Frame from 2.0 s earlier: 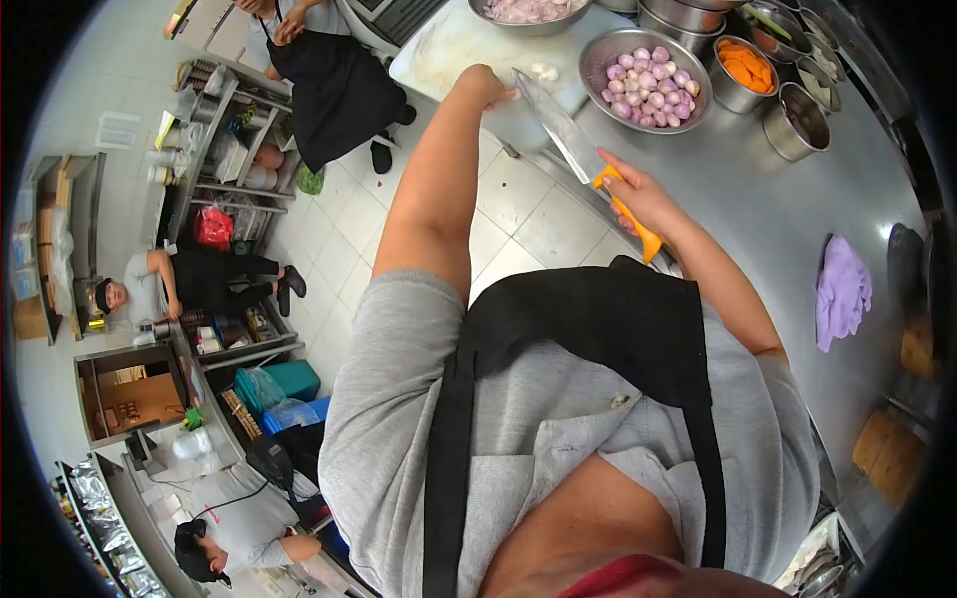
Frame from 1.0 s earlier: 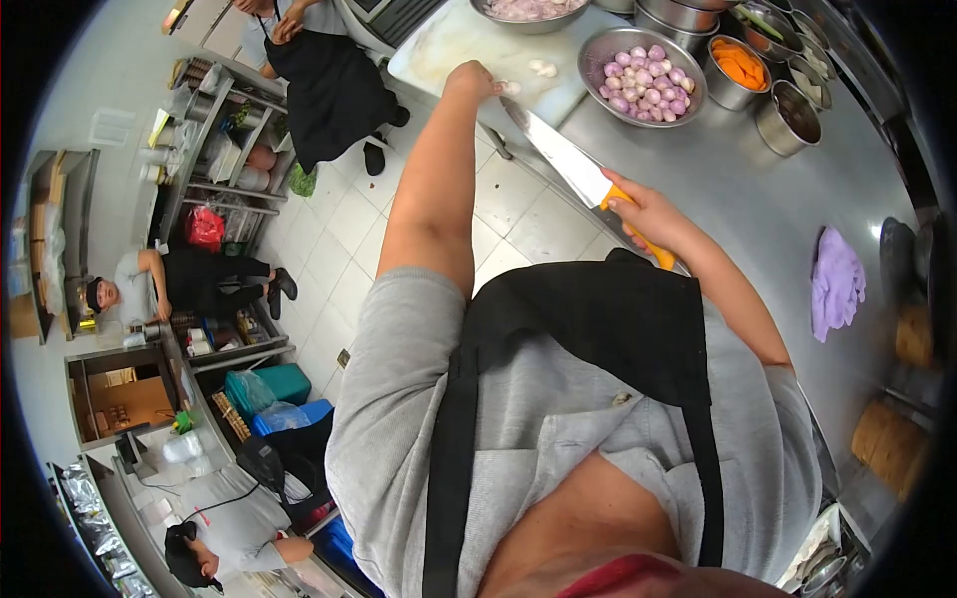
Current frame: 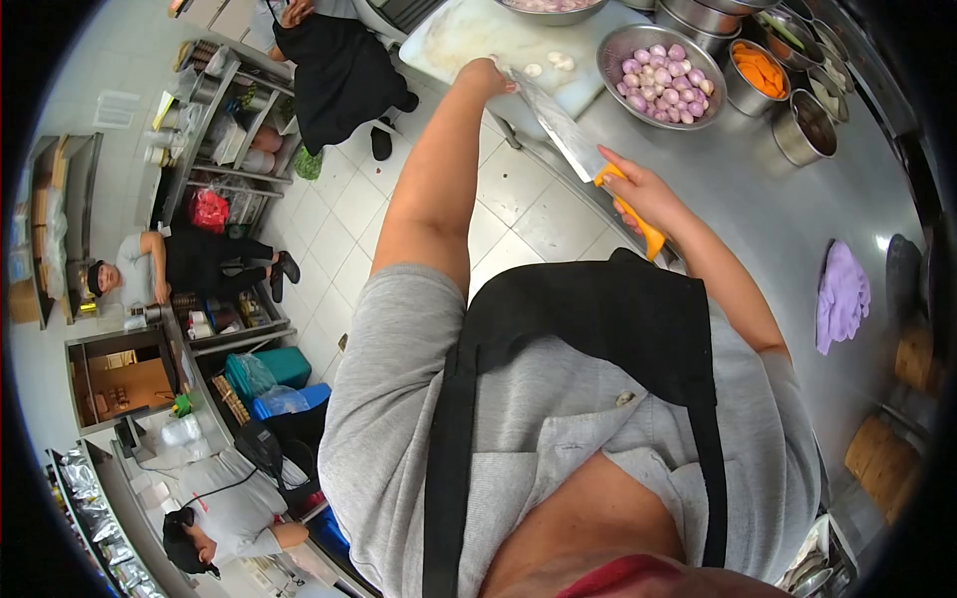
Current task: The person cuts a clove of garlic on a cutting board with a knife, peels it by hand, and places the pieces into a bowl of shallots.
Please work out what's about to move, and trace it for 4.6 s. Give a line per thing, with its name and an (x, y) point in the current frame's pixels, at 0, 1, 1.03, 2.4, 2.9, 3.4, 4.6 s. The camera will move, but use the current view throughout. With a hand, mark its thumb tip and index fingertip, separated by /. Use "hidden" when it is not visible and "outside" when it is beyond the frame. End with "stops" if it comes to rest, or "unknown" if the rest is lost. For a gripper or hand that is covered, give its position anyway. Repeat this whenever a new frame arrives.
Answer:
chef's knife with orange handle: (589, 161) (612, 176) (607, 174) (589, 166) (583, 154) (572, 144) (631, 157)
left hand: (519, 80)/(500, 78) (514, 80)/(490, 79) (512, 80)/(489, 78) (505, 91)/(472, 83) (508, 83)/(468, 83) (509, 84)/(470, 83) (493, 51)/(478, 55)
right hand: (608, 175)/(599, 149) (634, 196)/(625, 169) (629, 193)/(620, 166) (612, 178)/(600, 150) (603, 167)/(595, 144) (590, 159)/(583, 135) (648, 177)/(642, 144)

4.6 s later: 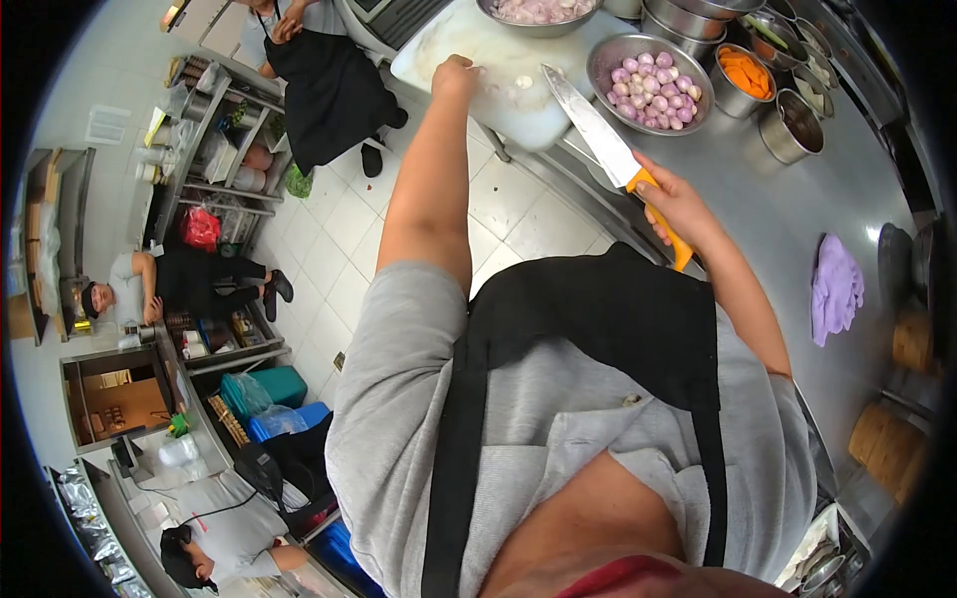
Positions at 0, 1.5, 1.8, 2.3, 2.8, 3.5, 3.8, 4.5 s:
chef's knife with orange handle: (624, 164) (610, 143) (598, 135) (615, 146) (540, 144) (604, 64) (689, 97) (671, 109)
pale cut clove pieces: (523, 82) (523, 82) (523, 82) (523, 82) (496, 77) outside hidden hidden
left hand: (483, 65)/(468, 69) (499, 78)/(518, 65) (554, 111)/(581, 101) (496, 68)/(492, 55) (513, 62)/(488, 53) outside outside (590, 118)/(586, 111)
right hand: (640, 183)/(634, 152) (655, 202)/(626, 166) (645, 191)/(614, 153) (640, 178)/(629, 134) (560, 171)/(557, 133) (629, 108)/(620, 55) (705, 151)/(703, 98) (685, 151)/(684, 106)

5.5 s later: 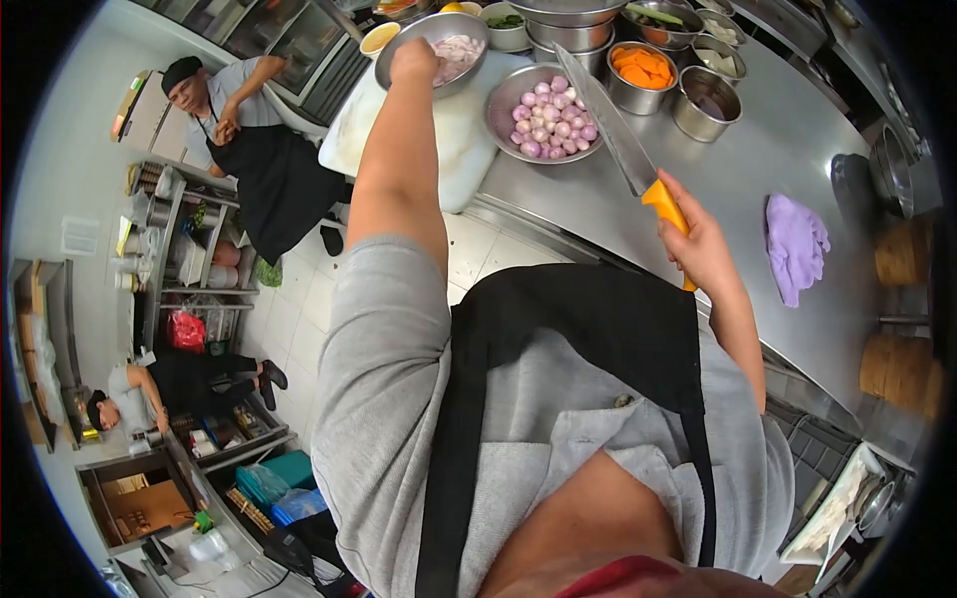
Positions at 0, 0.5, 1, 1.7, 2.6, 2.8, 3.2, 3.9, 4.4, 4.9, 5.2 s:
chef's knife with orange handle: (640, 175) (652, 174) (619, 162) (509, 188) (498, 167) stops
small pale shallot clove: hidden hidden hidden (417, 156) (438, 167) (442, 173) (435, 174) (406, 156) (421, 176) (388, 199) (348, 211)
left hand: (437, 51)/(427, 35) (536, 91)/(537, 85) (544, 109)/(538, 84) (419, 150)/(409, 149) (448, 169)/(433, 156) (447, 178)/(434, 161) (441, 178)/(426, 166) (413, 152)/(401, 151) (429, 178)/(414, 165) (400, 201)/(382, 191) (356, 208)/(341, 204)
right hand: (665, 224)/(659, 173) (678, 217)/(671, 168) (653, 203)/(641, 155) (530, 210)/(521, 182) (459, 178)/(455, 148) (452, 168)/(450, 157) (448, 161)/(446, 156) (456, 188)/(446, 167) (433, 169)/(431, 158) (404, 192)/(403, 187) (410, 227)/(404, 218)

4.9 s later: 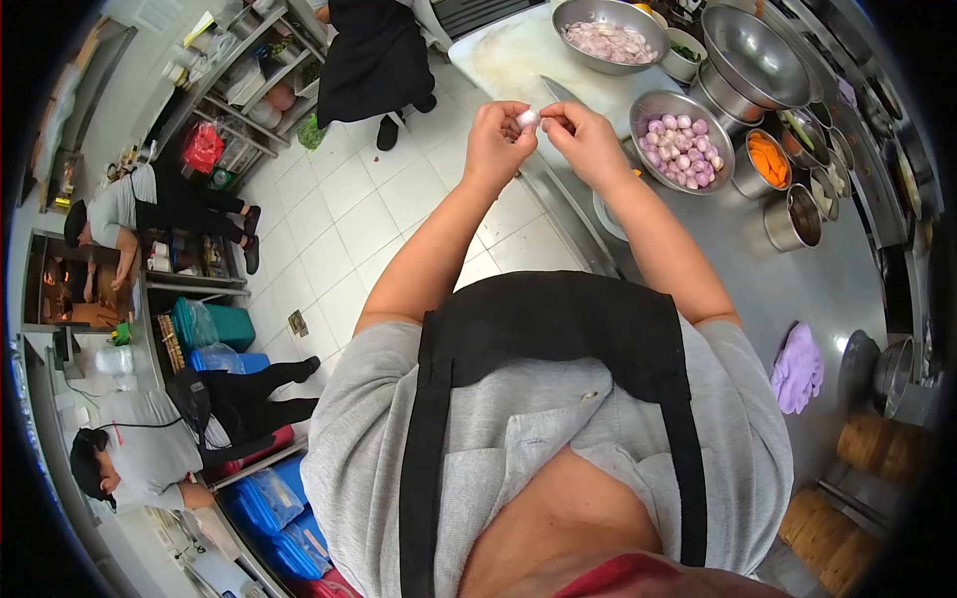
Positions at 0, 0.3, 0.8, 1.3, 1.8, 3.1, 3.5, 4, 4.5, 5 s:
chef's knife with orange handle: (616, 152) (616, 152) (619, 160) (616, 177) (631, 179) (621, 198) (620, 194) (617, 182) stops
small pale shallot clove: (526, 117) (475, 104) (547, 107) (562, 112) (564, 109) (558, 103) stops
left hand: (534, 126)/(523, 107) (484, 106)/(472, 94) (545, 104)/(545, 96) (566, 106)/(559, 107) (566, 107)/(559, 102) (564, 102)/(557, 97) stops
right hand: (549, 120)/(547, 115) (535, 151)/(533, 141) (627, 186)/(620, 163) (629, 205)/(630, 171) (645, 215)/(645, 180) (636, 237)/(636, 197) (636, 232)/(635, 193) (634, 218)/(629, 179) stops

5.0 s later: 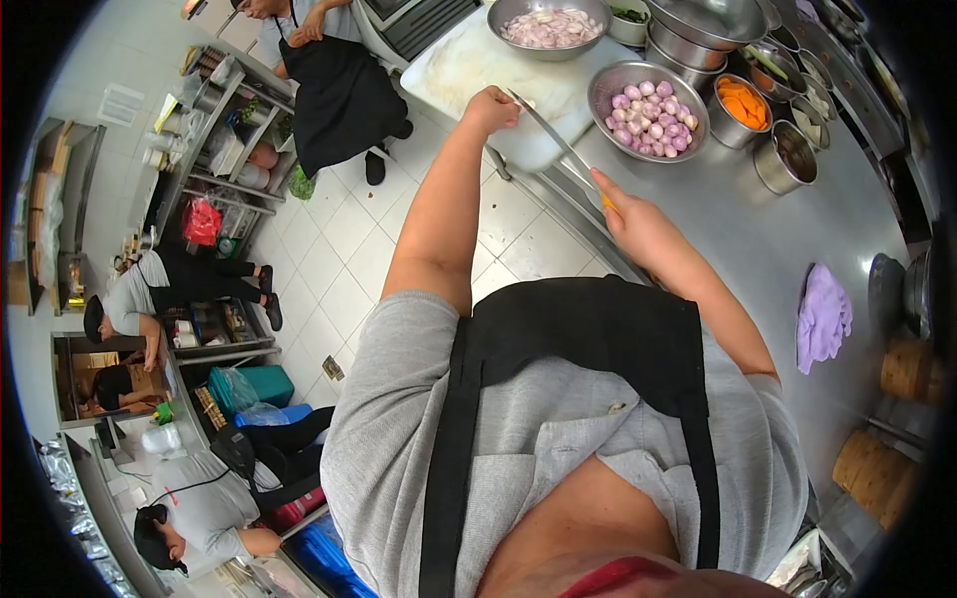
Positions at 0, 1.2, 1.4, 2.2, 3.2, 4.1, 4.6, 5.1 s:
chef's knife with orange handle: (588, 173) (581, 167) (565, 152) (552, 137) (565, 153) (550, 136) stops
right hand: (611, 207)/(599, 169) (598, 200)/(584, 157) (585, 183)/(572, 144) (566, 161)/(552, 125) (584, 183)/(569, 142) (563, 157)/(550, 121) (574, 169)/(558, 131) (570, 163)/(557, 127)

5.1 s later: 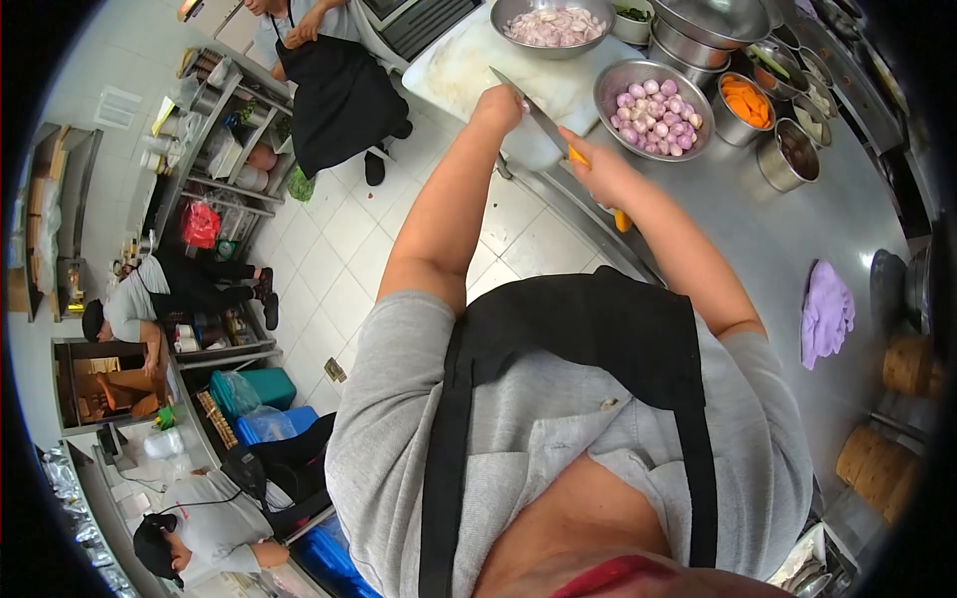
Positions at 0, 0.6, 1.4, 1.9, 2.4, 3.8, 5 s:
chef's knife with orange handle: (561, 141) (579, 146) (576, 154) (575, 157) (577, 156) (580, 145) (576, 145)
right hand: (577, 162)/(564, 126) (591, 168)/(582, 129) (589, 180)/(579, 142) (590, 182)/(578, 144) (591, 182)/(582, 143) (597, 173)/(581, 135) (593, 170)/(578, 132)

